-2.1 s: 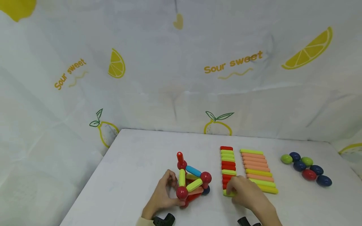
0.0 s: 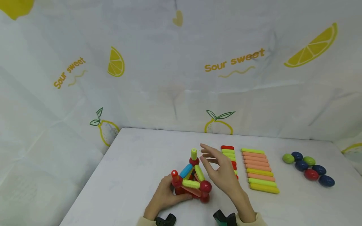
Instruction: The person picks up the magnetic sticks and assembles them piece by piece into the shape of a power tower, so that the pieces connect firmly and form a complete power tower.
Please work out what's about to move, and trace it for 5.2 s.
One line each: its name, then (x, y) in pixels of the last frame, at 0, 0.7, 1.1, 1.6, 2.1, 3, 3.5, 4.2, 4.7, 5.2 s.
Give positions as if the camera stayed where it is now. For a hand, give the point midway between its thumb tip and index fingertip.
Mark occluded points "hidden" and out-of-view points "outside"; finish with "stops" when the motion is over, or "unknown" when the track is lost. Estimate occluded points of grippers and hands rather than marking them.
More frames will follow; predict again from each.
short red stick: (229, 188) (229, 187) (228, 188) (221, 168) (205, 170) stops
red magnetic ball: (311, 175) (311, 175) (311, 175) (311, 175) (311, 175) (311, 175) (311, 175) (310, 173) (311, 180) (284, 158)
right hand: (205, 155) (231, 191) (230, 193) (222, 170) (207, 171) (206, 174) (208, 173) (308, 166) (313, 179) (285, 157)

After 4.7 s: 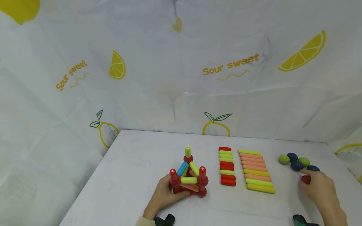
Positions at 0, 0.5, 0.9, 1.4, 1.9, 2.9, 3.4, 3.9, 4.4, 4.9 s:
red magnetic ball: (306, 180) (279, 158) (217, 141) (187, 143) stops
dark blue magnetic ball: (320, 180) (320, 180) (320, 180) (320, 180) (320, 180) (320, 180) (321, 180) (323, 184) (294, 159) (213, 153)
right hand: (307, 179) (280, 157) (220, 142) (189, 147) (188, 148) (247, 139) (320, 172) (328, 185) (293, 157) (213, 157)

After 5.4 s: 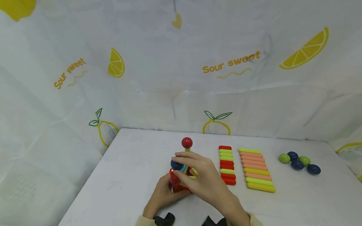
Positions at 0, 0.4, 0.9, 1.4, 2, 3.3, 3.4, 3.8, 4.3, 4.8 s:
dark blue magnetic ball: (313, 169) (313, 169) (313, 169) (313, 169) (313, 169) (311, 175) (310, 175) (300, 160) (257, 143) (216, 150)
right hand: (177, 168) (172, 171) (192, 160) (230, 155) (273, 151) (315, 174) (314, 174) (304, 158) (258, 144) (217, 153)

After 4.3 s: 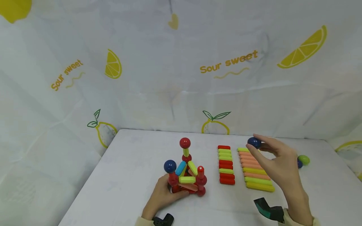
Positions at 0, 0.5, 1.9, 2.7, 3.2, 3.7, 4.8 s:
dark blue magnetic ball: (255, 143) (214, 150) (198, 164) (200, 163) stops
right hand: (256, 143) (215, 153) (198, 169) (201, 167) (201, 168) (210, 166) (260, 193)

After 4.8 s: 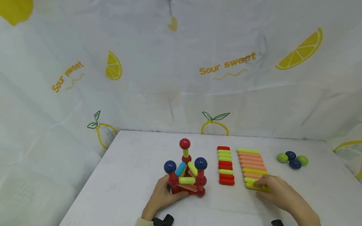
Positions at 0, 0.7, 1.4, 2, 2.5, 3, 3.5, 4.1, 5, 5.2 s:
long yellow stick: (257, 187) (255, 192) (195, 184) (184, 179) (182, 169) (180, 171) (186, 173) stops
left hand: (190, 184) (180, 177) (179, 176) (179, 176) (179, 176) (179, 175) (180, 175) (180, 175) (182, 175) (183, 175)
right hand: (259, 193) (255, 194) (199, 187) (189, 182) (187, 174) (185, 176) (206, 165) (200, 175) (199, 175) (203, 177)

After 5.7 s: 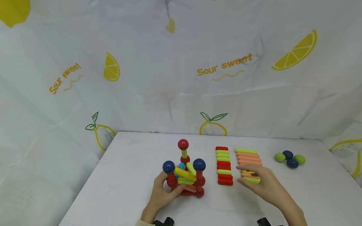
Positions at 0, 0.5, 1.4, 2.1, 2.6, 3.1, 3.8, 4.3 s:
short lime green stick: (184, 153) (184, 153) (186, 153) (187, 154) (187, 154) (187, 154) (192, 150) (193, 150)
short red stick: (199, 175) (199, 175) (198, 177) (198, 178) (199, 178) (198, 177) (189, 175) (187, 174)
red magnetic ball: (183, 144) (183, 144) (185, 144) (187, 145) (186, 144) (186, 145) (192, 141) (193, 141)
dark blue magnetic ball: (169, 167) (169, 167) (168, 165) (167, 167) (168, 167) (168, 165) (166, 150) (166, 148)
dark blue magnetic ball: (199, 165) (199, 165) (198, 167) (198, 168) (198, 167) (198, 167) (189, 164) (187, 164)
long yellow stick: (185, 174) (185, 174) (184, 174) (184, 175) (184, 175) (184, 175) (177, 165) (176, 164)
left hand: (187, 177) (184, 178) (182, 176) (186, 176) (186, 178) (184, 179) (173, 165) (185, 166)
right hand: (241, 177) (260, 183) (256, 187) (255, 188) (255, 188) (244, 184) (251, 189) (249, 186)

